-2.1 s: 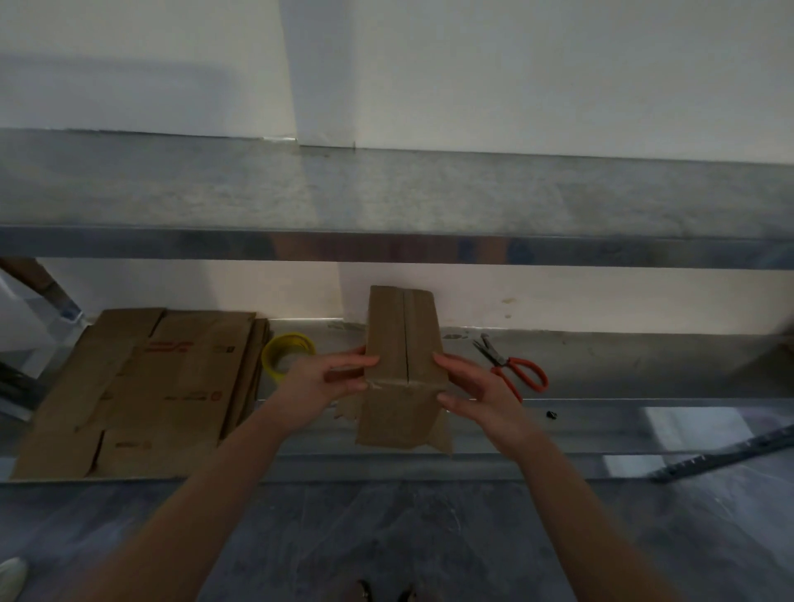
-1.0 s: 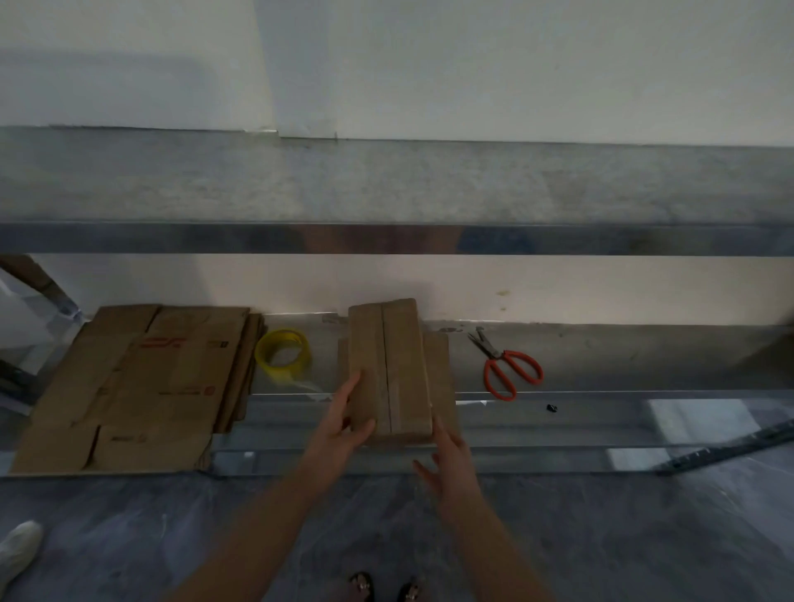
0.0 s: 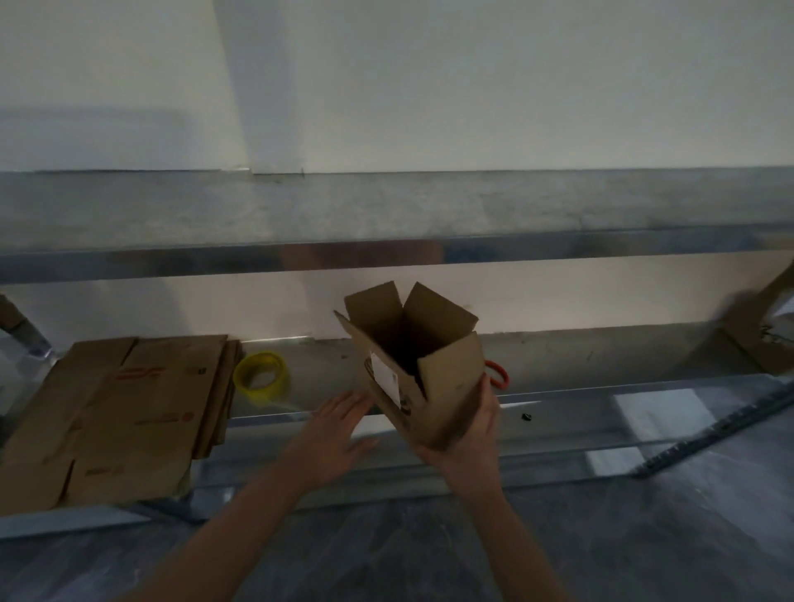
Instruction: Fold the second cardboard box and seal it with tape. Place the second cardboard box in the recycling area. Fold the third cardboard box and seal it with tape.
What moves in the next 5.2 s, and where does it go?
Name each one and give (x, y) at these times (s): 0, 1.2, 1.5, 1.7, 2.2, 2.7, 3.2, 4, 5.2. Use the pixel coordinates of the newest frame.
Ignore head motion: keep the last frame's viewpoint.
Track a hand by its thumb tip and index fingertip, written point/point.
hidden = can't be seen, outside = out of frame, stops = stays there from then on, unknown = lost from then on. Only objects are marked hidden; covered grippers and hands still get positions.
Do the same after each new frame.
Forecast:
narrow cardboard box with white label: (416, 366) (645, 372) (758, 381) (781, 373) (742, 360) (726, 334) stops
left hand: (379, 434)/(372, 387) (564, 411)/(564, 371) (709, 429)/(699, 385) (755, 417)/(739, 377) outside/(764, 351) (777, 390)/(731, 363) (591, 423)/(571, 381) (79, 462)/(55, 425) (41, 411)/(17, 368)
right hand: (406, 445)/(483, 373) (657, 442)/(763, 404) outside outside outside outside (640, 425)/(625, 385) (171, 428)/(181, 387) (176, 406)/(190, 365)

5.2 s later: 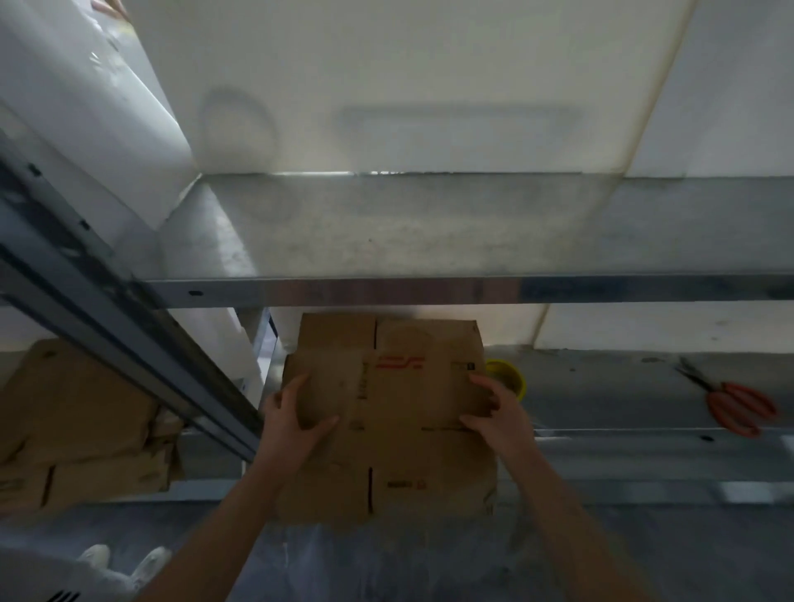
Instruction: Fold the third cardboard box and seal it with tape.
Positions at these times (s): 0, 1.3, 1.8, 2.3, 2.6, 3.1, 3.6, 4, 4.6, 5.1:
cardboard box with red print: (387, 416) (752, 415) (782, 378) outside (786, 386) outside (759, 382) (764, 381) (742, 383) (742, 378)
left hand: (339, 416)/(305, 369) (740, 449)/(717, 373) outside/(749, 349) (762, 404)/(753, 336) (758, 386)/(767, 338) outside (758, 387)/(743, 370) (783, 390)/(736, 344) (755, 391)/(696, 334) (749, 382)/(700, 332)
right hand: (458, 419)/(468, 377) outside outside outside outside outside outside outside outside outside

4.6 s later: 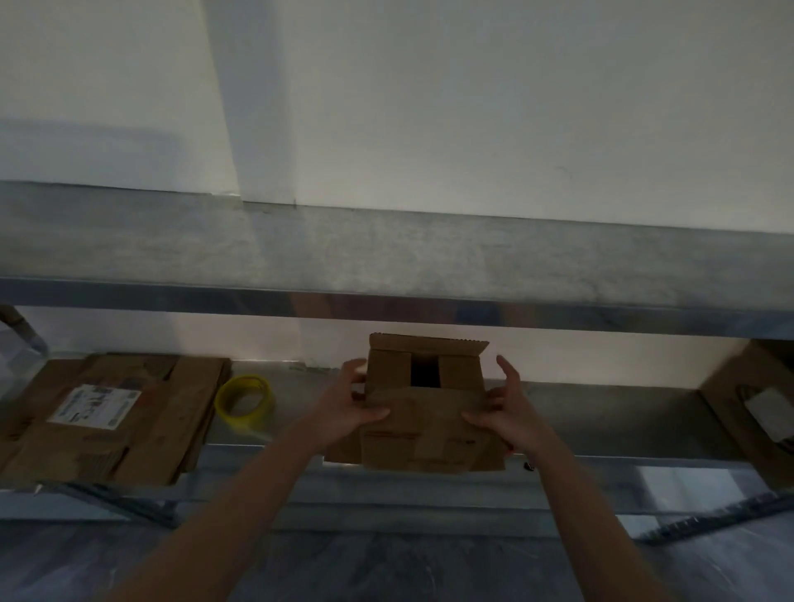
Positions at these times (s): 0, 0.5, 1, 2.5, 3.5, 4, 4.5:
yellow tape roll: (244, 402) (244, 402) (244, 402) (240, 400) (313, 411) (397, 360) (407, 351)
left hand: (395, 411)/(374, 356) (393, 403)/(387, 355) (403, 400)/(388, 351) (222, 428)/(247, 410) (320, 416)/(330, 371) (413, 376)/(413, 347) (424, 358)/(421, 322)
right hand: (457, 414)/(492, 354) (459, 399)/(468, 360) (448, 397)/(469, 357) (278, 457)/(277, 455) (388, 401)/(396, 385) (467, 369)/(471, 369) (472, 361)/(478, 360)

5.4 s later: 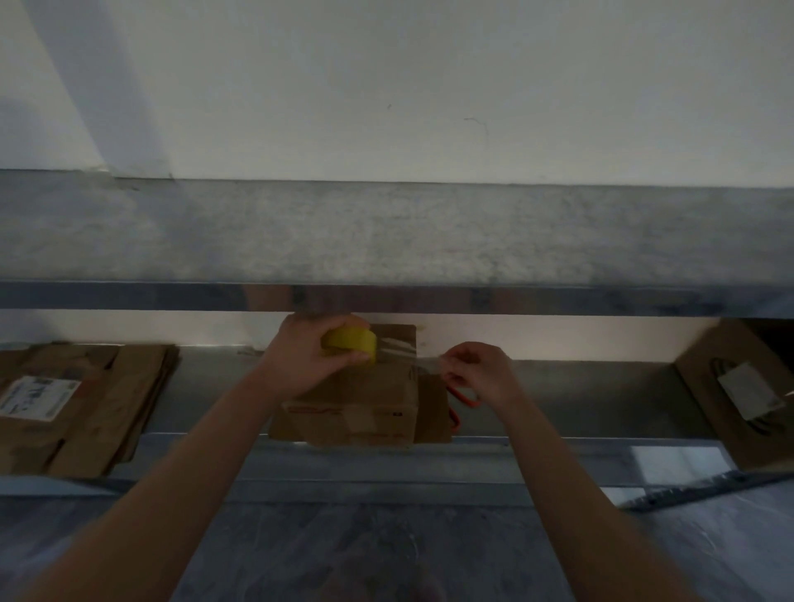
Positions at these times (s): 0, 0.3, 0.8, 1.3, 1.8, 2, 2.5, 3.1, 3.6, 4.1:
cardboard box with red print: (360, 391) (360, 391) (360, 391) (363, 392) (361, 391) (357, 391) (351, 387) (345, 385) stops
yellow tape roll: (350, 344) (353, 343) (356, 343) (359, 347) (347, 344) (349, 343) (305, 339) (254, 364) (237, 365) (234, 393)
left hand: (369, 356)/(368, 328) (371, 353)/(371, 324) (373, 351)/(376, 323) (373, 349)/(380, 320) (345, 350)/(340, 325) (354, 350)/(349, 322) (325, 351)/(322, 318) (272, 351)/(273, 328) (256, 366)/(263, 342) (249, 386)/(253, 367)
right hand: (437, 359)/(441, 363) (424, 366)/(426, 364) (417, 366)/(429, 360) (409, 387)/(421, 346) (379, 412)/(411, 338) (379, 396)/(401, 326) (377, 396)/(397, 328) (370, 394)/(391, 328) (374, 397)/(393, 334) (368, 393)/(390, 332)

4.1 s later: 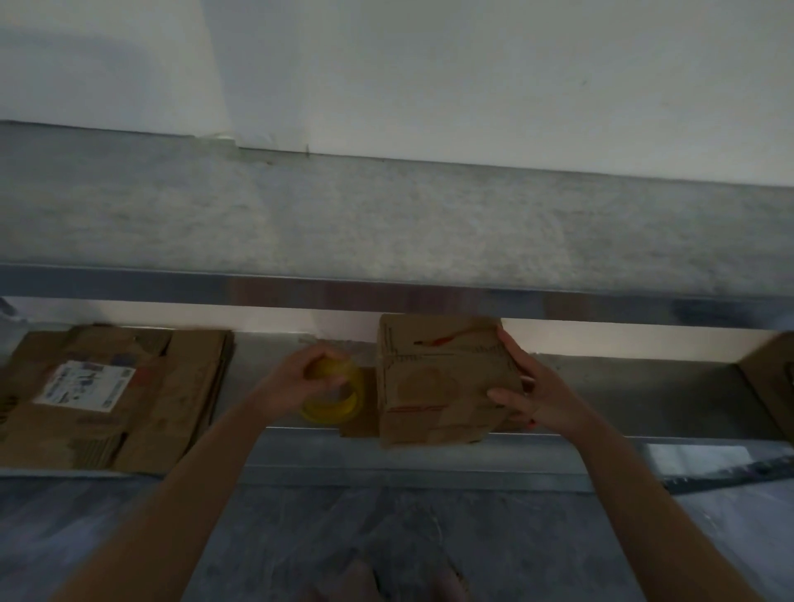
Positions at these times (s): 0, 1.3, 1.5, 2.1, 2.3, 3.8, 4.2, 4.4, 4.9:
yellow tape roll: (331, 390) (337, 398) (334, 398) (320, 376) (318, 368) (309, 375) (313, 376) (313, 378) (318, 382)
red-handled scissors: hidden (533, 388) (536, 392) (577, 423) (575, 452) (362, 425) (363, 426) (364, 434) (474, 434)
left hand: (346, 382)/(350, 362) (357, 398)/(349, 372) (357, 396)/(346, 370) (346, 380)/(344, 351) (344, 374)/(345, 348) (339, 376)/(337, 353) (340, 379)/(338, 354) (341, 381)/(338, 356) (349, 382)/(344, 358)
right hand: (485, 394)/(496, 329) (527, 415)/(529, 381) (540, 406)/(542, 382) (577, 447)/(585, 446) (578, 490)/(594, 476) (351, 425)/(354, 436) (364, 437)/(355, 438) (366, 439)/(370, 446) (472, 444)/(496, 440)

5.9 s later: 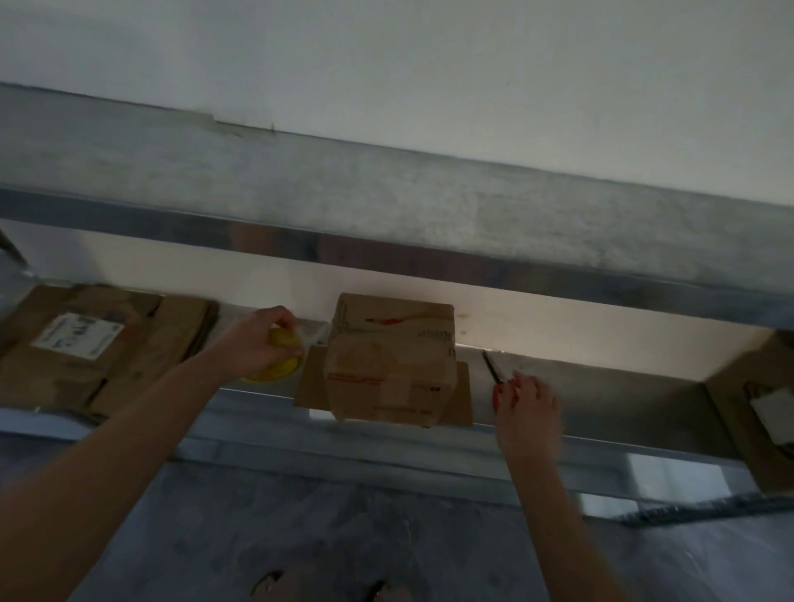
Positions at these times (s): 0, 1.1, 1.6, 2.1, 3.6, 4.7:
cardboard box with red print: (391, 360) (379, 352) (369, 354) (369, 354) (384, 357) (380, 397)
yellow tape roll: (273, 354) (248, 340) (224, 342) (208, 347) (225, 360) (225, 360)
left hand: (302, 352)/(297, 332) (275, 341)/(275, 322) (239, 359)/(240, 338) (222, 379)/(230, 343) (357, 346)/(346, 311) (336, 393)/(319, 352)
right hand: (509, 388)/(516, 376) (325, 330)/(339, 314) (242, 357)/(257, 349) (229, 385)/(231, 391) (423, 358)/(442, 332) (359, 420)/(431, 357)

